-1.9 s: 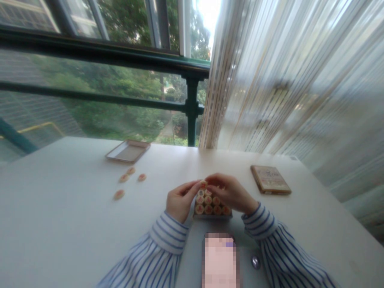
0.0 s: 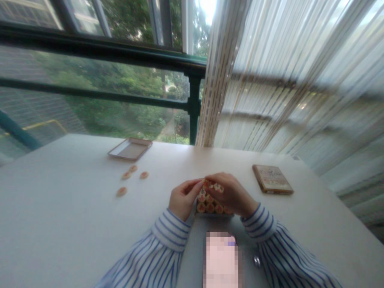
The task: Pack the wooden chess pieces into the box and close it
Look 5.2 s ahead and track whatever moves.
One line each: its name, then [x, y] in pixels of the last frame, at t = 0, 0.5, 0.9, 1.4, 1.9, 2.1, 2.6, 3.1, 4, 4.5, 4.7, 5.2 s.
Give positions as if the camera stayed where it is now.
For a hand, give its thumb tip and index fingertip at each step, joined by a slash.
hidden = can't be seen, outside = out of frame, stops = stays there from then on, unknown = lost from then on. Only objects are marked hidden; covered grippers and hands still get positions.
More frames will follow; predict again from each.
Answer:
left hand: [203, 185]/[203, 181] [204, 186]/[203, 183] [203, 186]/[203, 183] [192, 180]/[192, 181] [193, 181]/[194, 181] stops
right hand: [207, 190]/[205, 181] [207, 191]/[205, 183] [208, 190]/[207, 183] [207, 188]/[206, 183] [204, 189]/[204, 185] [203, 190]/[204, 187] [203, 191]/[204, 189] [204, 191]/[205, 190] [206, 190]/[205, 190] stops

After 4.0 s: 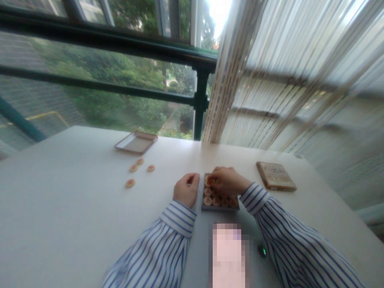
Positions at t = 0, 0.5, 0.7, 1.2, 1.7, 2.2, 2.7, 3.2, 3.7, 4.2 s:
left hand: [199, 176]/[200, 177] [200, 176]/[200, 177] [200, 176]/[200, 177] [200, 176]/[200, 178] [200, 177]/[200, 178] [200, 177]/[200, 178] [200, 177]/[200, 178] [203, 181]/[202, 179] [205, 184]/[204, 180] [204, 185]/[204, 181]
right hand: [211, 185]/[210, 184] [212, 185]/[211, 185] [212, 185]/[211, 185] [212, 184]/[213, 185] [212, 185]/[211, 185] [213, 185]/[211, 184] [218, 182]/[213, 177] [237, 182]/[233, 177] [237, 189]/[233, 184] [236, 190]/[232, 183]

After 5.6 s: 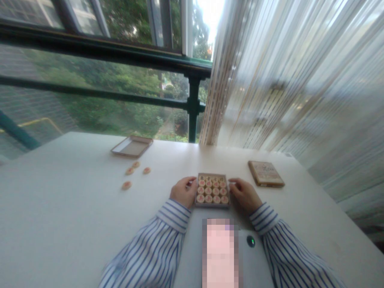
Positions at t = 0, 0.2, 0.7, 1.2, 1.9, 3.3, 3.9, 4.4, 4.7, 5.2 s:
round wooden chess piece: [126, 186] [126, 186] [126, 186] [126, 186] hidden [128, 187] [127, 186] [127, 185] [132, 185] [143, 186]
left hand: [196, 182]/[196, 179] [193, 180]/[193, 179] [183, 184]/[182, 183] [170, 193]/[171, 189] [147, 189]/[148, 183] [131, 188]/[130, 182] [130, 185]/[130, 181] [131, 185]/[129, 179] [133, 186]/[132, 179] [146, 188]/[145, 181]
right hand: [231, 185]/[228, 182] [233, 183]/[230, 185] [229, 181]/[228, 182] [207, 180]/[206, 180] [179, 184]/[177, 182] [153, 192]/[154, 190] [153, 192]/[154, 189] [156, 191]/[156, 188] [158, 190]/[158, 186] [167, 188]/[166, 183]

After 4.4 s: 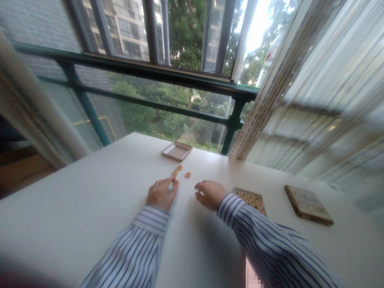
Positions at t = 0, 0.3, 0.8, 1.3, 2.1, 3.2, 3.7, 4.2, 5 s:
round wooden chess piece: [175, 183] [179, 184] [190, 187] [201, 188] [217, 191] [236, 196] [244, 196] [251, 200] [256, 204]
left hand: [177, 184]/[175, 178] [180, 185]/[179, 179] [191, 189]/[190, 183] [201, 190]/[200, 183] [217, 194]/[216, 187] [234, 200]/[234, 191] [241, 201]/[242, 191] [248, 205]/[249, 197] [252, 210]/[253, 202]
right hand: [198, 194]/[195, 191] [200, 194]/[198, 189] [209, 194]/[206, 189] [219, 195]/[216, 190] [235, 198]/[230, 192] [255, 202]/[250, 197] [257, 205]/[252, 199] [259, 206]/[254, 202] [256, 210]/[252, 204]

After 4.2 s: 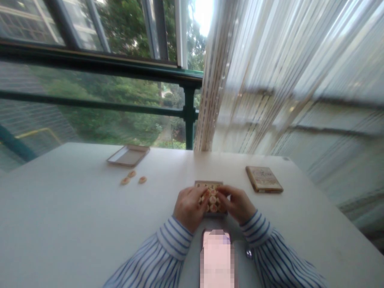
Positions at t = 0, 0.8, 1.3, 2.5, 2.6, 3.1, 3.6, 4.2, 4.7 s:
round wooden chess piece: [206, 193] [211, 196] [211, 197] [210, 197] [211, 197] [213, 195] [212, 196] [214, 196] [216, 194]
right hand: [218, 196]/[214, 193] [214, 201]/[211, 195] [214, 200]/[211, 195] [215, 201]/[212, 195] [214, 204]/[211, 195] [214, 204]/[211, 194] [215, 204]/[212, 194] [214, 204]/[212, 196] [216, 202]/[214, 195]

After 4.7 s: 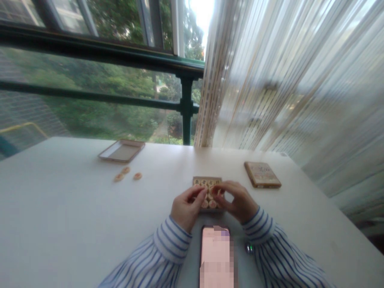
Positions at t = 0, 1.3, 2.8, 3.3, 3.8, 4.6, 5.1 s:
round wooden chess piece: [215, 190] [218, 177] [202, 179] stops
left hand: [207, 192]/[206, 189] [192, 185]/[192, 183] stops
right hand: [216, 198]/[213, 191] [219, 180]/[217, 176] [199, 183]/[200, 181] stops

